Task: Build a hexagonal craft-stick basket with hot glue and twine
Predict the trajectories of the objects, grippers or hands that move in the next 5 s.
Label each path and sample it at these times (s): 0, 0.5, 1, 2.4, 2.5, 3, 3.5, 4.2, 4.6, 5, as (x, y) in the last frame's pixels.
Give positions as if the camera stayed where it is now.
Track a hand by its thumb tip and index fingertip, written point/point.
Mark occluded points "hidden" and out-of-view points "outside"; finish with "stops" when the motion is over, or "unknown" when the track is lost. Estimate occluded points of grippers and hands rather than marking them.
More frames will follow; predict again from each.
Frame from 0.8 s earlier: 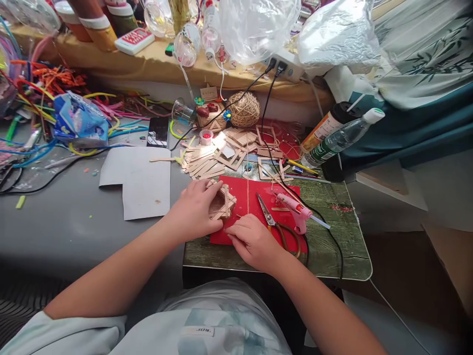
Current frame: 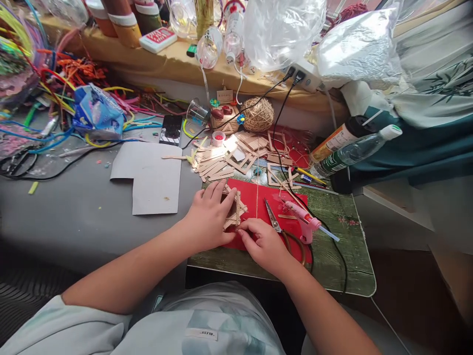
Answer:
hexagonal craft-stick basket: (233, 209) (235, 210) (235, 210) (230, 212) (230, 214) (227, 221) (228, 220) (232, 217) (228, 213) (228, 212)
strand of jute twine: (256, 205) (258, 205) (267, 195) (264, 187) (263, 187) (255, 185) (256, 184) (261, 183) stops
left hand: (235, 230)/(234, 191) (233, 225)/(236, 192) (231, 225)/(236, 192) (227, 228)/(241, 197) (225, 229)/(243, 197) (218, 236)/(242, 201) (218, 234)/(242, 204) (223, 234)/(238, 217) (218, 231)/(232, 226) (221, 231)/(231, 230)
right hand: (241, 232)/(237, 237) (242, 233)/(239, 238) (247, 225)/(242, 230) (244, 216)/(243, 217) (244, 217)/(243, 218) (246, 211)/(242, 211) (248, 207)/(243, 208) (252, 206)/(244, 203) (254, 207)/(246, 201) (254, 206)/(248, 204)

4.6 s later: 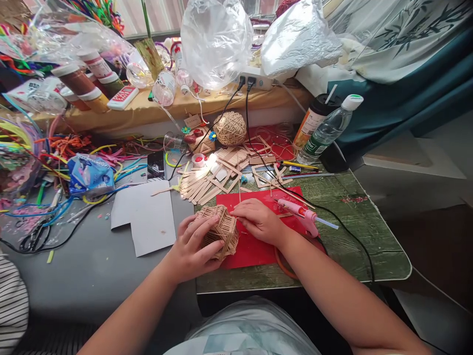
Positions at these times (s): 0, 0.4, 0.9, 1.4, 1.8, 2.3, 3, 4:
strand of jute twine: (239, 193) (240, 193) (242, 194) (243, 194) (244, 194) (244, 194) (245, 195) (234, 207)
left hand: (215, 252)/(222, 245) (218, 251)/(223, 249) (218, 250)/(227, 248) (221, 248)/(237, 240) (220, 247)/(236, 237) (221, 249)/(234, 238) (223, 249)/(237, 242) (215, 260)/(221, 223)
right hand: (241, 219)/(230, 216) (240, 218)/(234, 217) (241, 219)/(236, 219) (241, 219)/(237, 220) (241, 218)/(237, 221) (240, 224)/(238, 223) (241, 223)/(241, 224) (244, 217)/(234, 204)

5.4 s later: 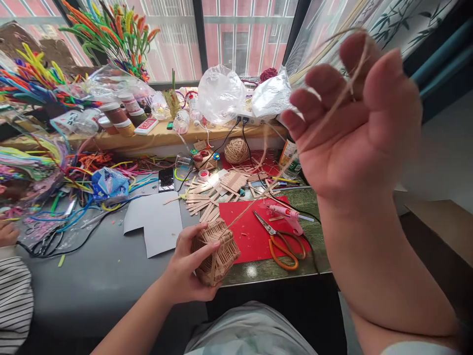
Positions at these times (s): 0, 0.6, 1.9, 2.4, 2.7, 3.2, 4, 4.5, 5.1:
hexagonal craft-stick basket: (216, 252) (169, 288) (203, 280) (161, 269) (190, 268) (208, 267) (211, 262) (214, 261) (217, 241)
strand of jute twine: (325, 120) (233, 206) (337, 223) (201, 179) (203, 231) (221, 242) (231, 234) (228, 232) (230, 225)
left hand: (214, 276)/(219, 244) (177, 311)/(159, 289) (201, 308)/(199, 276) (177, 285)/(157, 258) (192, 291)/(190, 257) (205, 292)/(220, 272) (211, 283)/(223, 267) (212, 284)/(223, 271) (222, 258)/(211, 219)
right hand: (370, 52)/(338, 58) (233, 177)/(237, 177) (348, 47)/(344, 60) (226, 143)/(226, 141) (214, 241)/(187, 230) (231, 249)/(217, 248) (234, 244)/(234, 246) (232, 243)/(233, 242) (232, 230)/(226, 227)

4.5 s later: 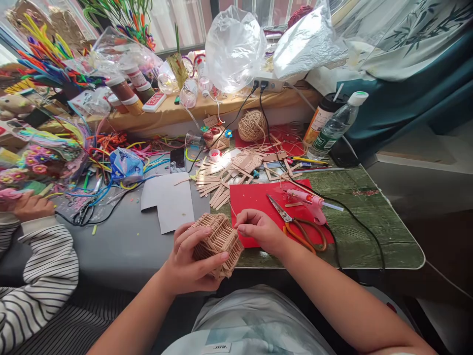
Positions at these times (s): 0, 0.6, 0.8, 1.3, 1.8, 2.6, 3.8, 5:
hexagonal craft-stick basket: (219, 245) (222, 225) (224, 224) (224, 224) (220, 219) (219, 218) (227, 207) (224, 206)
strand of jute twine: (234, 217) (238, 209) (238, 209) (237, 210) (238, 209) (244, 206) (241, 215) (239, 209)
left hand: (217, 266)/(226, 257) (227, 243)/(217, 203) (229, 243)/(220, 201) (228, 248)/(224, 203) (223, 229)/(218, 195) (214, 224)/(216, 195) (238, 211)/(225, 186) (236, 213)/(225, 186)
right hand: (237, 229)/(240, 228) (240, 215)/(234, 211) (239, 216)/(235, 214) (239, 217)/(234, 214) (238, 217)/(232, 214) (245, 221)/(233, 213) (241, 221)/(243, 224) (241, 223)/(241, 228)

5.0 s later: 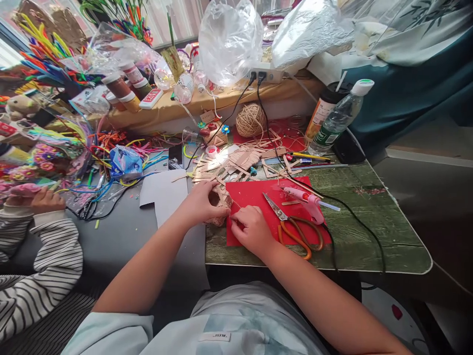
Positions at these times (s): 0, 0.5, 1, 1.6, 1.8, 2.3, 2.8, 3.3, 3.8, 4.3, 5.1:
hexagonal craft-stick basket: (217, 203) (217, 206) (213, 204) (208, 207) (209, 207) (215, 208) (219, 204) (218, 207) (218, 206) (216, 206) (207, 249)
strand of jute twine: (233, 207) (232, 213) (227, 211) (233, 209) (234, 209) (230, 216) (228, 219) (226, 222) (226, 222) (226, 220) (239, 216)
left hand: (228, 210)/(220, 183) (228, 218)/(223, 187) (221, 214)/(218, 183) (213, 202)/(216, 186) (215, 203)/(217, 186) (223, 215)/(219, 184) (226, 221)/(224, 189) (221, 224)/(225, 189) (222, 219)/(225, 189) (219, 220)/(221, 188) (202, 260)/(212, 252)
right hand: (234, 221)/(233, 226) (232, 225)/(233, 231) (229, 224)/(224, 226) (231, 228)/(219, 221) (232, 227)/(220, 222) (230, 228)/(223, 227) (230, 227)/(228, 232) (229, 228)/(226, 232) (227, 229)/(228, 234) (227, 229)/(227, 232) (247, 209)/(243, 207)

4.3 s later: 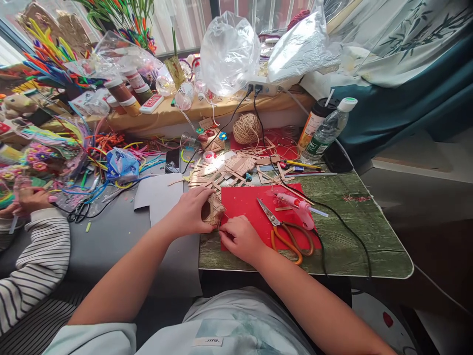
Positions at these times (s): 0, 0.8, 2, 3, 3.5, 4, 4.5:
hexagonal craft-stick basket: (211, 211) (201, 253) (210, 240) (227, 218) (226, 217) (234, 207) (225, 216)
strand of jute twine: (221, 225) (234, 221) (229, 232) (238, 220) (242, 220) (230, 234) (240, 226)
left hand: (213, 225)/(217, 193) (195, 265)/(206, 257) (201, 253)/(213, 258) (229, 246)/(224, 191) (220, 247)/(210, 189) (217, 214)/(222, 179) (211, 201)/(211, 197)
right hand: (221, 234)/(221, 237) (241, 214)/(237, 212) (235, 233)/(229, 231) (242, 205)/(241, 206) (242, 205)/(243, 206) (250, 198)/(250, 199) (244, 200)/(245, 203)

